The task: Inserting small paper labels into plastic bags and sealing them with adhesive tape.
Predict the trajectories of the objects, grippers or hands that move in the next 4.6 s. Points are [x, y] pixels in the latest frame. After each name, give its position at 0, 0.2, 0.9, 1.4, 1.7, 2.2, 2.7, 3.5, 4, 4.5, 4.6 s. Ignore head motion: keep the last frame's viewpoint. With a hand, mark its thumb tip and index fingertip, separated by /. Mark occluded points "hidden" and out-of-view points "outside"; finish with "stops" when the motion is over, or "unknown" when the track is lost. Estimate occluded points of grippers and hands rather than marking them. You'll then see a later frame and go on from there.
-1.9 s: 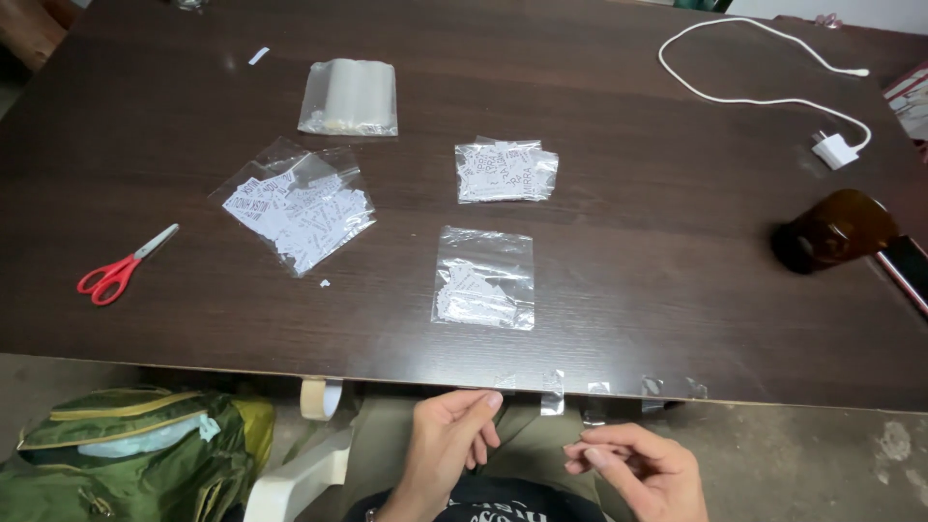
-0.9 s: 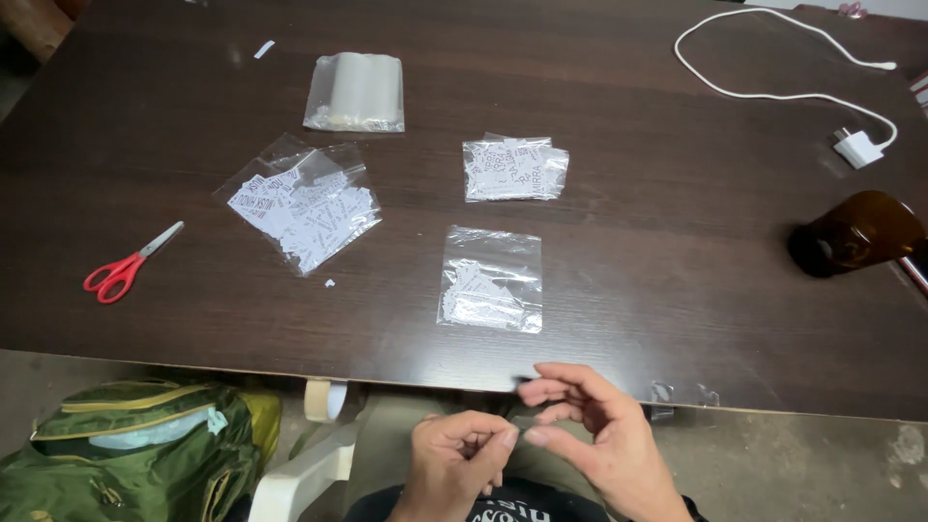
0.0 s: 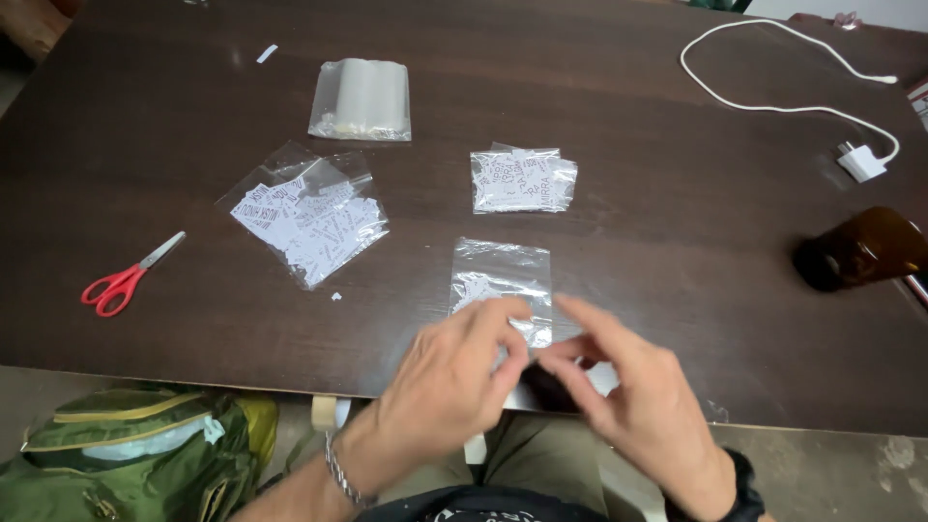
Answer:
clear plastic bag of paper labels: [502, 284] [502, 284] [502, 284] [502, 284] [503, 297] [501, 284] [522, 291] [549, 340] [549, 384] [557, 380] [558, 386]
strip of clear tape: [531, 352] [505, 252] [500, 237] hidden hidden hidden hidden hidden hidden hidden hidden
left hand: [514, 349]/[523, 314] [484, 263]/[496, 229] [493, 227]/[507, 201] [495, 226]/[506, 205] [508, 230]/[509, 215] [533, 264]/[488, 179] [506, 266]/[492, 211] [556, 334]/[538, 331] [490, 343]/[511, 351] [558, 408]/[517, 334] [561, 411]/[523, 343]
right hand: [552, 366]/[558, 300] [554, 290]/[550, 253] [521, 273]/[512, 272] [546, 261]/[543, 218] [526, 275]/[538, 214] [538, 259]/[544, 201] [556, 282]/[556, 232] [696, 363]/[611, 284] [628, 367]/[600, 367] [651, 381]/[607, 396] [648, 378]/[610, 379]

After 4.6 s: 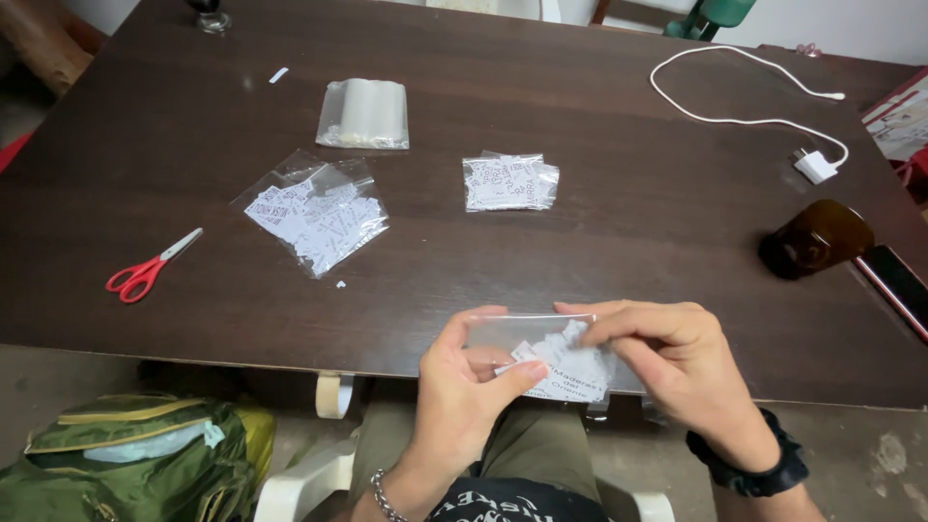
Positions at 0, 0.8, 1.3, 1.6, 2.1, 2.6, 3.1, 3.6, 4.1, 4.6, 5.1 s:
clear plastic bag of paper labels: [542, 357] [550, 356] [549, 356] [550, 341] [469, 142] stops
clear plastic bag of larger paper labels: [296, 207] [296, 207] [296, 207] [296, 207] [296, 207] [275, 176] [456, 283] [457, 302] stops
strip of clear tape: [555, 394] [555, 394] [555, 394] [555, 394] [555, 394] [555, 394] [555, 394] [555, 394] [553, 390] [551, 388] [566, 376]
left hand: [542, 368]/[509, 314] [540, 362]/[541, 361] [528, 367]/[536, 372] [519, 342]/[515, 356] [454, 209]/[420, 196] [269, 188]/[279, 204] [404, 258]/[415, 262] [494, 384]/[496, 403] [548, 412]/[555, 425] [548, 401]/[555, 412] [550, 385]/[518, 337]
right hand: [617, 333]/[583, 335] [554, 355]/[551, 300] [538, 373]/[542, 305] [547, 349]/[548, 286] [560, 415]/[562, 328] [525, 423]/[509, 369] [496, 296]/[506, 236] [675, 438]/[666, 415] [623, 423]/[620, 405] [563, 395]/[569, 353] [584, 374]/[606, 330]

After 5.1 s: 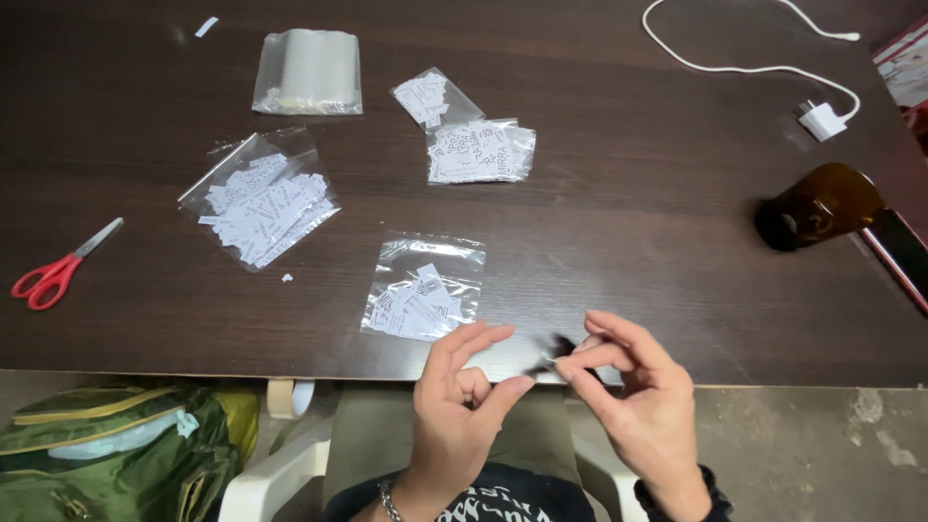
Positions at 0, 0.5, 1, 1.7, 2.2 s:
left hand: [523, 383]/[488, 331] [511, 352]/[492, 311] [516, 489]/[518, 489] [413, 227]/[431, 226] [434, 224]/[463, 194]
right hand: [561, 369]/[585, 320] [572, 378]/[587, 316] [503, 492]/[469, 446] [405, 384]/[402, 311] [437, 353]/[438, 300]

